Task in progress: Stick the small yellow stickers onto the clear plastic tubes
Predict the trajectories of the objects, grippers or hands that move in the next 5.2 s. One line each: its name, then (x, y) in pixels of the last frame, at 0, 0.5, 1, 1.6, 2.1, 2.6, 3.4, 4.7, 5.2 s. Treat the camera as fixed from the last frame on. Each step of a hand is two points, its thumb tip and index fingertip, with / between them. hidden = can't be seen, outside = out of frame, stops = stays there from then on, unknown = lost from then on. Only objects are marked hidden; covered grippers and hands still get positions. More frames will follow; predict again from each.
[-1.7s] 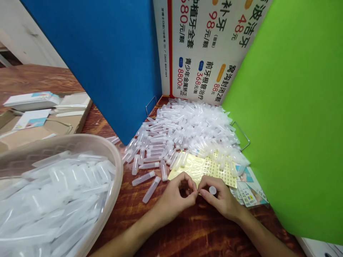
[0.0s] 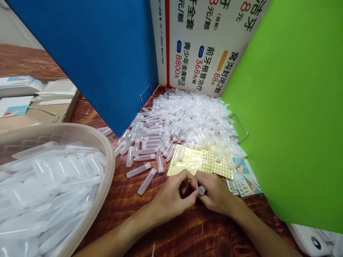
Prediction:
clear plastic tube: (160, 162) (160, 162) (160, 162) (160, 162) (160, 162) (160, 162) (160, 162) (167, 164) (207, 159)
yellow sticker sheet: (188, 162) (188, 162) (188, 162) (188, 162) (188, 162) (188, 162) (188, 162) (188, 162) (198, 175)
left hand: (197, 194)/(195, 190) (197, 194)/(194, 190) (198, 193)/(195, 190) (198, 193)/(195, 190) (197, 192)/(194, 190) (199, 191)/(191, 190) (201, 201)/(197, 203) (195, 177)/(199, 174) (192, 184)/(192, 174)
right hand: (197, 190)/(196, 193) (198, 189)/(196, 192) (197, 189)/(196, 191) (198, 189)/(196, 191) (197, 190)/(196, 192) (197, 188)/(195, 189) (196, 186)/(190, 184) (160, 177)/(162, 173) (208, 161)/(208, 157)

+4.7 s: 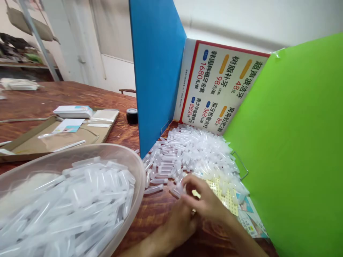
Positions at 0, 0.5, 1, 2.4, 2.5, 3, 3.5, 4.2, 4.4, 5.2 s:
clear plastic tube: (182, 187) (213, 190) (211, 196) (201, 213) (201, 213) (202, 214) (205, 212) (212, 210) (213, 206) (206, 214)
yellow sticker sheet: (210, 191) (207, 199) (206, 202) (196, 203) (196, 203) (195, 204) (194, 205) (195, 201) (194, 204) (189, 204)
left hand: (204, 204)/(207, 202) (201, 213)/(200, 203) (198, 212)/(203, 198) (197, 204)/(202, 205) (197, 203)/(202, 205) (197, 204)/(200, 206) (199, 199)/(199, 202) (201, 209)/(204, 205) (198, 207)/(204, 206) (198, 207)/(202, 208)
right hand: (181, 194)/(182, 191) (215, 190)/(215, 186) (212, 192)/(215, 193) (208, 208)/(200, 204) (208, 208)/(201, 204) (210, 207)/(202, 208) (210, 207)/(202, 199) (209, 208)/(208, 215) (208, 203)/(208, 210) (206, 212)/(201, 213)

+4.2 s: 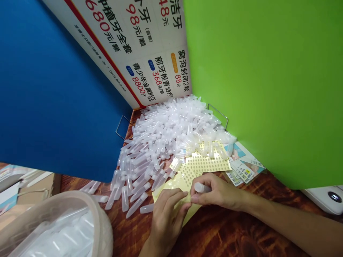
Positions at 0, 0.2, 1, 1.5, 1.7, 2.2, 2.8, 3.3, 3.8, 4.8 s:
clear plastic tube: (202, 188) (204, 180) (201, 190) (201, 190) (202, 191) (201, 194) (201, 194) (201, 194) (201, 193) (206, 199)
left hand: (186, 202)/(187, 196) (184, 199)/(189, 196) (185, 197)/(189, 197) (183, 198)/(186, 201) (187, 201)/(191, 204) (188, 204)/(191, 206) (189, 204)/(190, 207) (188, 202)/(189, 205) (188, 199)/(189, 205) (200, 214)/(200, 222)
right hand: (189, 203)/(197, 202) (190, 193)/(196, 194) (196, 195)/(192, 199) (196, 194)/(189, 197) (198, 196)/(191, 200) (199, 198)/(191, 203) (199, 198)/(192, 202) (199, 198)/(194, 202) (199, 195)/(192, 200) (191, 198)/(190, 195)

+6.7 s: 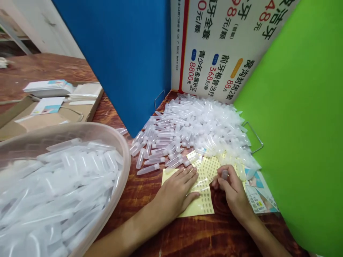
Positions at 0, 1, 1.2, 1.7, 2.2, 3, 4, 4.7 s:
clear plastic tube: (225, 175) (223, 190) (222, 192) (223, 192) (222, 193) (221, 193) (223, 190) (224, 201)
yellow sticker sheet: (189, 191) (190, 184) (188, 184) (190, 184) (188, 187) (188, 187) (191, 186) (193, 190)
left hand: (199, 194)/(201, 174) (201, 194)/(205, 184) (198, 192)/(204, 185) (199, 190)/(202, 185) (196, 190)/(201, 190) (196, 190)/(199, 189) (198, 189)/(199, 191) (202, 185)/(195, 186)
right hand: (216, 177)/(216, 176) (205, 187)/(207, 194) (203, 187)/(206, 195) (204, 187)/(200, 190) (204, 187)/(207, 197) (204, 187)/(208, 199) (205, 184)/(210, 194) (221, 185)/(207, 187)

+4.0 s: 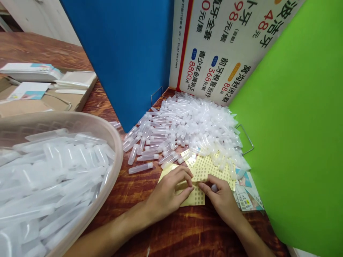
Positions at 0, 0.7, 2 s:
clear plastic tube: (214, 188) (214, 199) (203, 184)
left hand: (191, 187)/(191, 189) (196, 183)/(188, 184) (199, 192)/(193, 187)
right hand: (198, 182)/(202, 193) (213, 183)/(200, 185) (207, 183)/(205, 181)

